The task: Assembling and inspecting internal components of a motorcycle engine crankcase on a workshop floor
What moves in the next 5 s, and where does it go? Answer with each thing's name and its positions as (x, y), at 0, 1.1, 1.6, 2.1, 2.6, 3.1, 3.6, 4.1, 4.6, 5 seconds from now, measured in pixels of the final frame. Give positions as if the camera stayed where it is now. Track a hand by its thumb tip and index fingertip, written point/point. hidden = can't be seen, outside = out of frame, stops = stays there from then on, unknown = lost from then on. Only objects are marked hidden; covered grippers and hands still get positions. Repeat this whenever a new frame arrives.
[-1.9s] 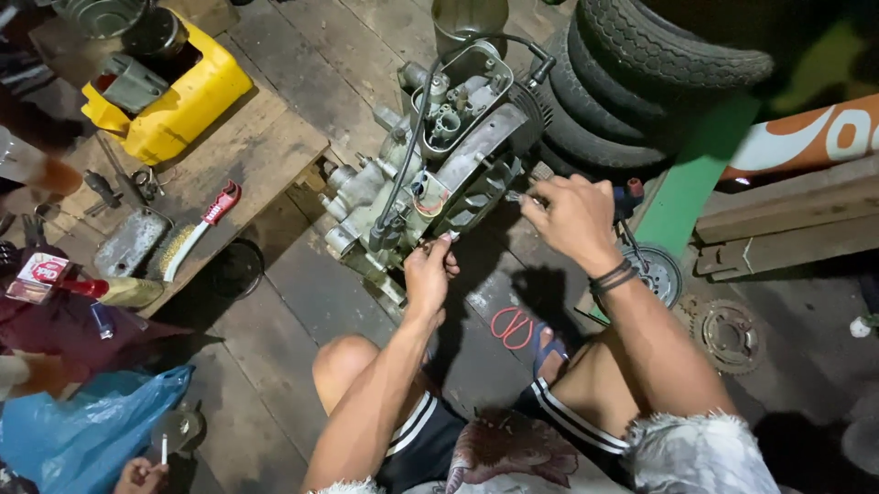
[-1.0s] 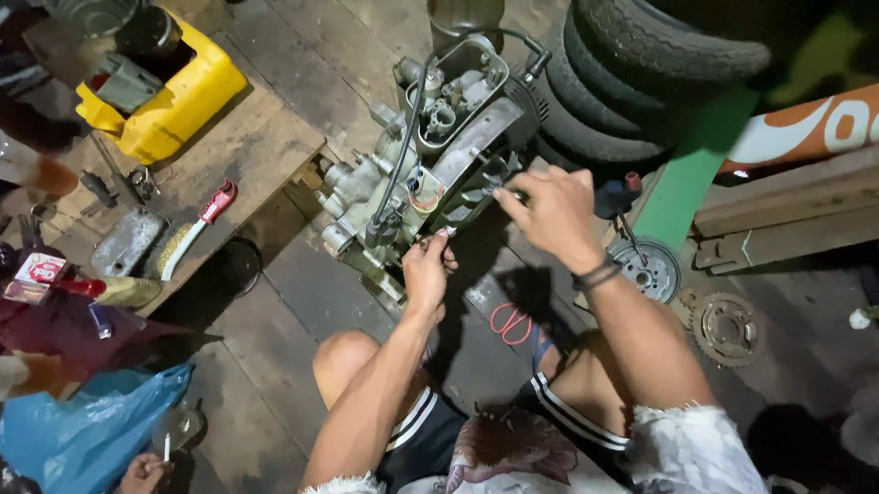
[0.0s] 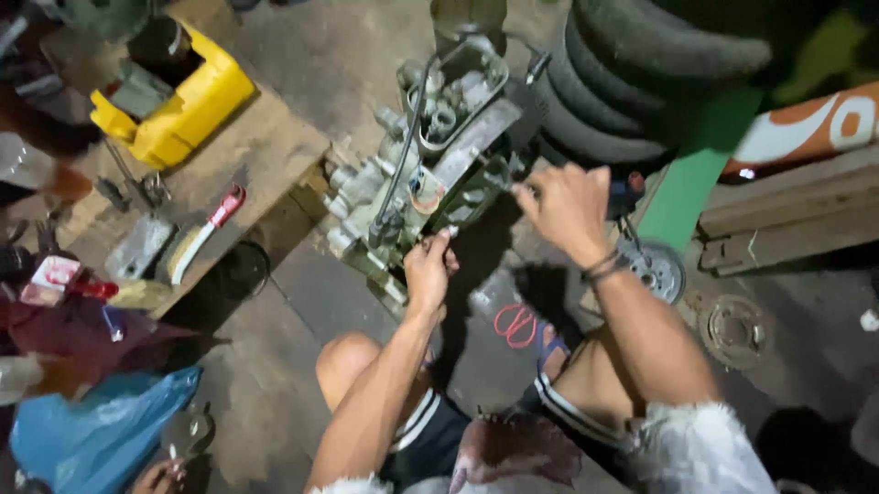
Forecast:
left hand: (442, 232)/(448, 253) (446, 233)/(450, 250) (443, 234)/(450, 241) (444, 233)/(451, 243) (441, 229)/(447, 244) (443, 229)/(448, 246) (442, 229)/(450, 238) stops
right hand: (523, 192)/(533, 191) (515, 194)/(520, 199) (513, 196)/(519, 202) (514, 200)/(516, 205) (509, 197)/(512, 207) stops

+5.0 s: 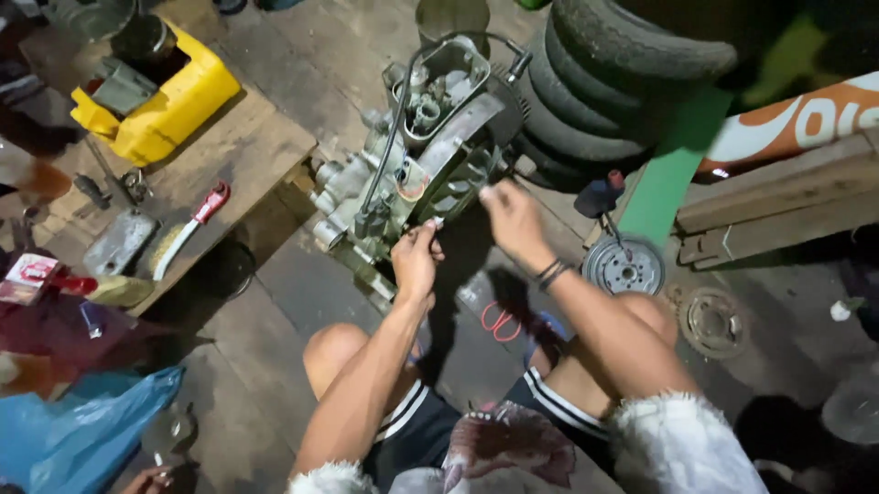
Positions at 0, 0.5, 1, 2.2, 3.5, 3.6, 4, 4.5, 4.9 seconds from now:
small metal wrenches: (493, 193) (484, 202) (491, 198) (498, 199) (482, 206) (469, 220) (475, 215) (479, 213) (472, 216)
right hand: (485, 195)/(489, 203) (477, 202)/(479, 209) (487, 199)/(493, 206) (499, 210)/(509, 199) (478, 211)/(489, 213) (465, 226)/(472, 225) (472, 218)/(480, 216) (474, 215)/(483, 216) (469, 221)/(481, 225)

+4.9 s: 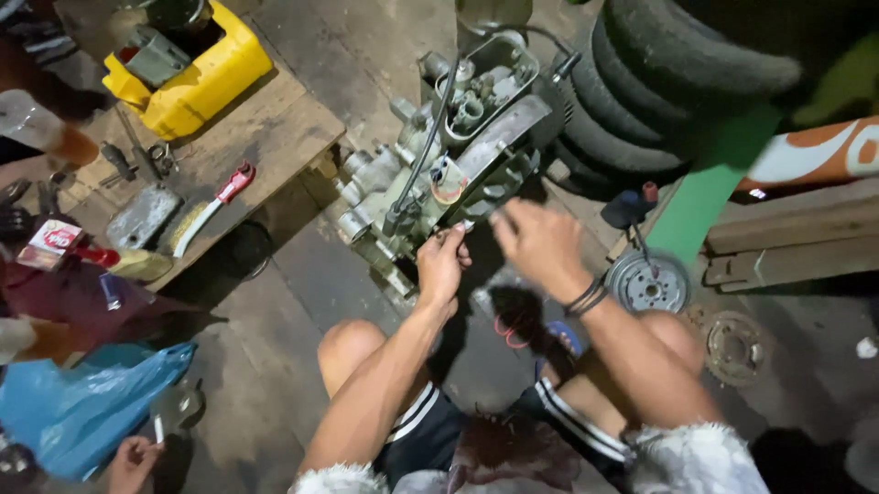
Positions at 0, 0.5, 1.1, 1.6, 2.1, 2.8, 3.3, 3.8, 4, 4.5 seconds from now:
small metal wrenches: (503, 215) (496, 220) (510, 206) (500, 213) (510, 209) (548, 190) (548, 188) (552, 186) (519, 191) (521, 192)
left hand: (459, 227)/(465, 245) (458, 226)/(463, 242) (459, 226)/(467, 238) (460, 225)/(466, 238) (457, 224)/(463, 237) (458, 224)/(464, 230) (454, 222)/(461, 226) (460, 216)/(466, 225) (462, 214)/(468, 223) (468, 215)/(473, 223)
right hand: (499, 220)/(511, 225) (492, 227)/(504, 230) (509, 211)/(521, 215) (498, 219)/(508, 219) (505, 215)/(514, 213) (556, 198)/(565, 201) (554, 195)/(561, 195) (552, 194)/(560, 183) (528, 199)/(526, 191) (514, 198)/(521, 196)

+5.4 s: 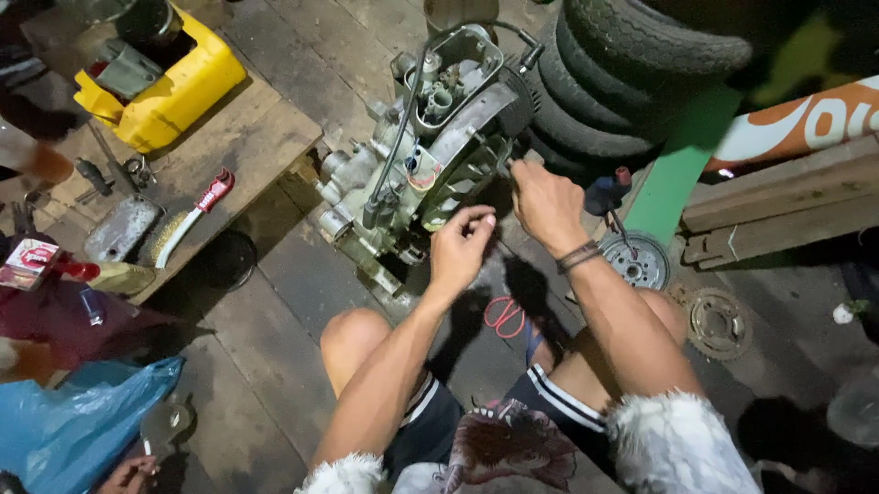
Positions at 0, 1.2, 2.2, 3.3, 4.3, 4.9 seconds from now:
small metal wrenches: (512, 165) (550, 172) (551, 150) (530, 163) (516, 140) (518, 151)
left hand: (491, 224)/(492, 214) (490, 229)/(460, 192) (458, 240)/(430, 228) (452, 203)/(456, 209) (452, 198)/(452, 200) (452, 196)/(453, 200)
right hand: (522, 185)/(522, 184) (549, 181)/(552, 167) (557, 163)/(564, 153) (534, 172)/(537, 159) (523, 150)/(529, 142) (526, 156)/(533, 153)

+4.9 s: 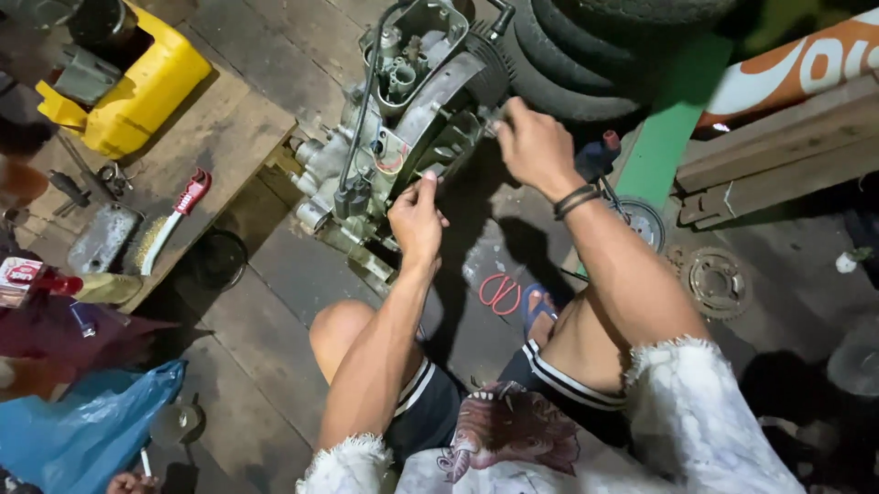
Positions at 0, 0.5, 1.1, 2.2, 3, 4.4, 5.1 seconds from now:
small metal wrenches: (496, 123) (495, 121) (489, 113) (502, 129) (498, 130) (477, 145) (475, 150)
left hand: (431, 177)/(434, 181) (431, 179)/(435, 188) (425, 177)/(431, 186) (425, 184)/(434, 190) (419, 189)/(432, 191) (415, 211)/(432, 216) (412, 210)/(428, 215)
right hand: (504, 128)/(511, 124) (502, 128)/(507, 119) (498, 119)/(508, 114) (502, 161)/(508, 153) (499, 153)/(511, 151) (479, 154)/(488, 151) (486, 152)/(496, 162)

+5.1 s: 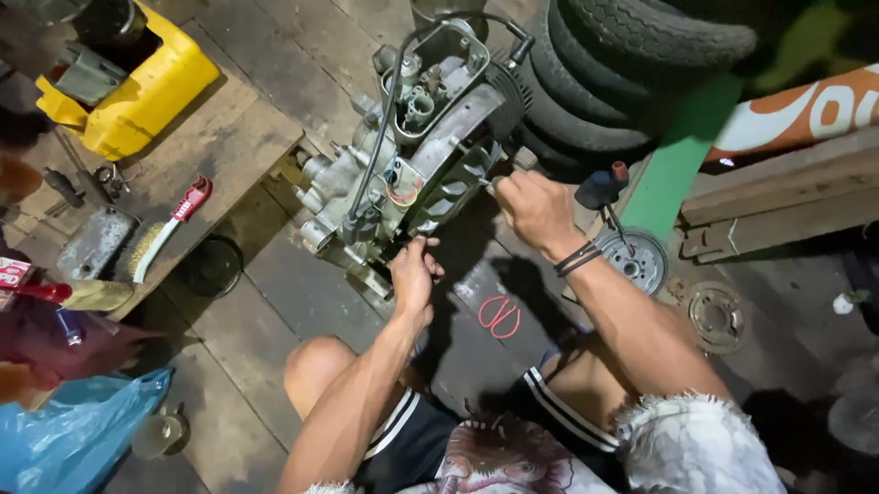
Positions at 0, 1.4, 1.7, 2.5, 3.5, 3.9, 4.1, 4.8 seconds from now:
small metal wrenches: (488, 184) (491, 184) (489, 188) (515, 183) (520, 181) (484, 184) stops
right hand: (498, 186)/(508, 197) (497, 191)/(512, 197) (497, 194)/(509, 191) (523, 194)/(534, 183) (527, 191)/(542, 187) (486, 192)/(493, 190) (490, 188)/(503, 194) (482, 185)/(494, 194)

